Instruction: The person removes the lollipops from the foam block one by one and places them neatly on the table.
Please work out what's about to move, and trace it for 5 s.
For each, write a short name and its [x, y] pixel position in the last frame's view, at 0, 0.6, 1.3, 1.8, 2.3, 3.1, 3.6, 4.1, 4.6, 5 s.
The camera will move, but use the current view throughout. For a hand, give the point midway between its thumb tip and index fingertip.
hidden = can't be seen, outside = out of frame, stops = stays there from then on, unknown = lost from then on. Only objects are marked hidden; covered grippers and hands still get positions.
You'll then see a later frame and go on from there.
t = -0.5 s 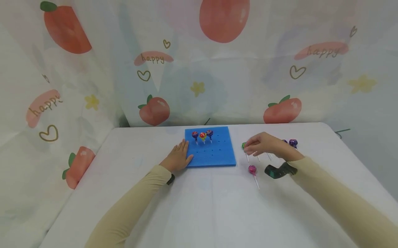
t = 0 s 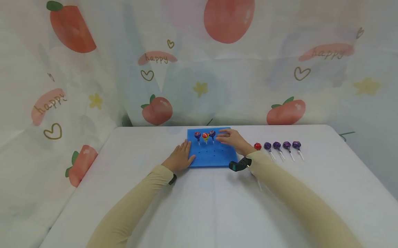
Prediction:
dark purple lollipop: [212, 134] [212, 134] [217, 130] [220, 129] [219, 129] [239, 138] [263, 151] [269, 163] [267, 169] [266, 170]
right hand: [225, 135] [219, 138] [222, 135] [224, 133] [224, 135] [244, 146] [268, 159] [277, 172] [277, 177] [275, 179]

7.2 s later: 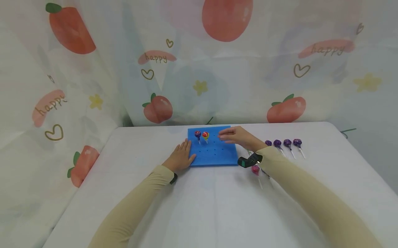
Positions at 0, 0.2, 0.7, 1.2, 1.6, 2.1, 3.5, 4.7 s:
yellow and red lollipop: [206, 135] [206, 135] [206, 135] [206, 135] [209, 133] [212, 130] [214, 133] [272, 146]
right hand: [227, 136] [221, 136] [214, 138] [213, 139] [212, 138] [216, 135] [220, 141] [276, 157]

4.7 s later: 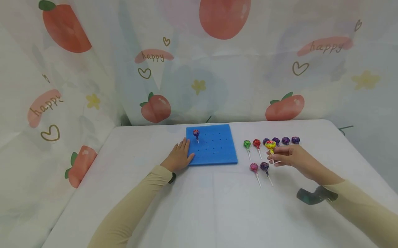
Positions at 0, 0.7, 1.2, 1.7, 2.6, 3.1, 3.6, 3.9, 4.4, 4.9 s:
yellow and red lollipop: [271, 145] [278, 161] [275, 164] stops
right hand: [274, 155] [286, 169] [286, 172] [287, 173] [285, 159] [244, 140] [216, 136] [211, 137] [204, 138] [204, 139]

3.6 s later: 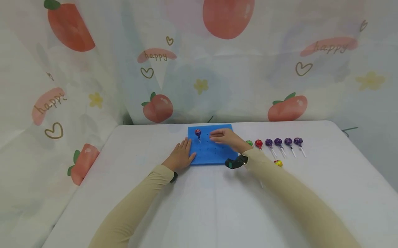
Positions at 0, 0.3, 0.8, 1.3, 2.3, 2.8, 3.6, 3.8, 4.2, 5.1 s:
purple and red lollipop: [198, 132] [198, 132] [198, 132] [199, 134] [205, 127] [210, 125] [239, 138] [258, 139] [285, 145] [290, 164]
right hand: [218, 136] [213, 136] [206, 138] [206, 138] [210, 132] [215, 132] [246, 148] [264, 150] [291, 155] [299, 173]

